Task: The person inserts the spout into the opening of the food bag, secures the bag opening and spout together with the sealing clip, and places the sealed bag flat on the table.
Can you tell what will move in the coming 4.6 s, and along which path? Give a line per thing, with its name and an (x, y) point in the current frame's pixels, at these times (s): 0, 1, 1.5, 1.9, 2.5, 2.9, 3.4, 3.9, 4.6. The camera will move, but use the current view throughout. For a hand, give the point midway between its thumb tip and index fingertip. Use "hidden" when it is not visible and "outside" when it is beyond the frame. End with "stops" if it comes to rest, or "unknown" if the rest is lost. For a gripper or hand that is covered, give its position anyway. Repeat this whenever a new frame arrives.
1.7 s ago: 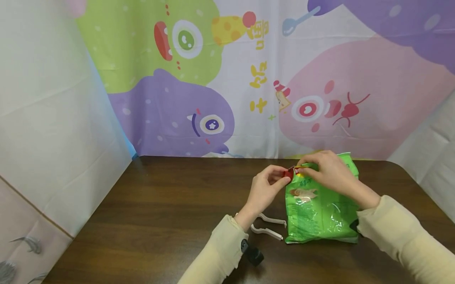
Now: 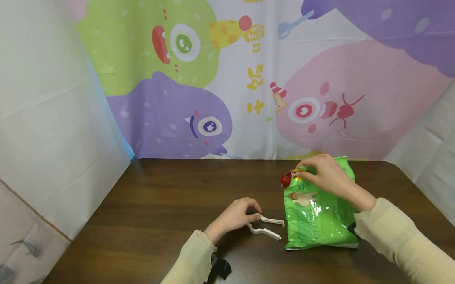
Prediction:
green snack bag: (320, 207) (322, 210) (323, 211) (323, 212) (320, 211) (320, 211) (316, 210) (312, 210) (311, 210)
white sealing clip: (262, 225) (259, 221) (258, 221) (259, 216) (267, 202) (274, 197) (283, 191) (290, 185) (291, 173)
left hand: (257, 211) (250, 214) (245, 221) (246, 215) (254, 204) (261, 200) (271, 194) (276, 188) (273, 184)

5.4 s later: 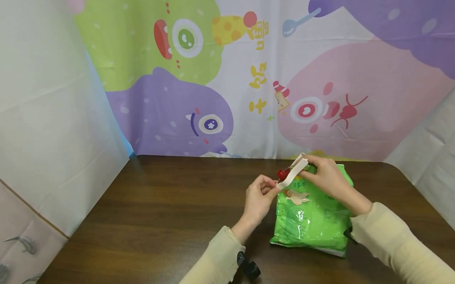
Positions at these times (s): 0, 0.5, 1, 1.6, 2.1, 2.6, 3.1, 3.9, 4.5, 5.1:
green snack bag: (311, 209) (311, 208) (311, 206) (310, 206) (310, 206) (308, 204) (303, 201) (287, 191) (277, 188) (273, 193)
red capped spout: (283, 174) (281, 174) (281, 175) (280, 175) (280, 175) (276, 174) (271, 171) (256, 165) (246, 163) (242, 164)
white sealing clip: (291, 173) (290, 173) (289, 173) (289, 174) (288, 174) (284, 172) (279, 170) (265, 163) (253, 160) (249, 162)
left hand: (273, 184) (272, 186) (271, 187) (270, 188) (270, 187) (268, 187) (263, 182) (251, 175) (242, 172) (238, 173)
right hand: (290, 166) (294, 160) (292, 157) (291, 158) (290, 158) (295, 156) (314, 158) (299, 187) (283, 198) (279, 201)

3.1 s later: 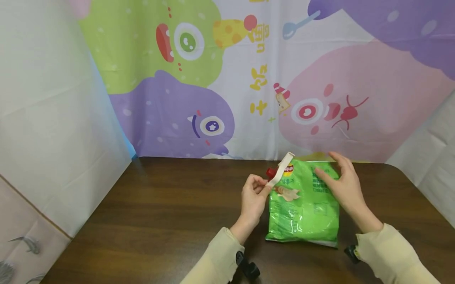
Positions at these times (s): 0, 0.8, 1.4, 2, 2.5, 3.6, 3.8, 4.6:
green snack bag: (304, 202) (288, 192) (278, 189) (274, 194) (274, 195) (276, 198) (275, 201) hidden
red capped spout: (272, 172) (257, 166) (247, 164) (243, 165) (242, 166) (247, 170) (246, 174) hidden
white sealing clip: (280, 171) (266, 164) (254, 161) (250, 163) (249, 165) (251, 173) (250, 175) hidden
left hand: (264, 183) (252, 176) (243, 173) (239, 174) (238, 174) (246, 200) (246, 201) unknown
right hand: (315, 159) (300, 188) (284, 199) (280, 202) (280, 203) (288, 197) (289, 198) unknown

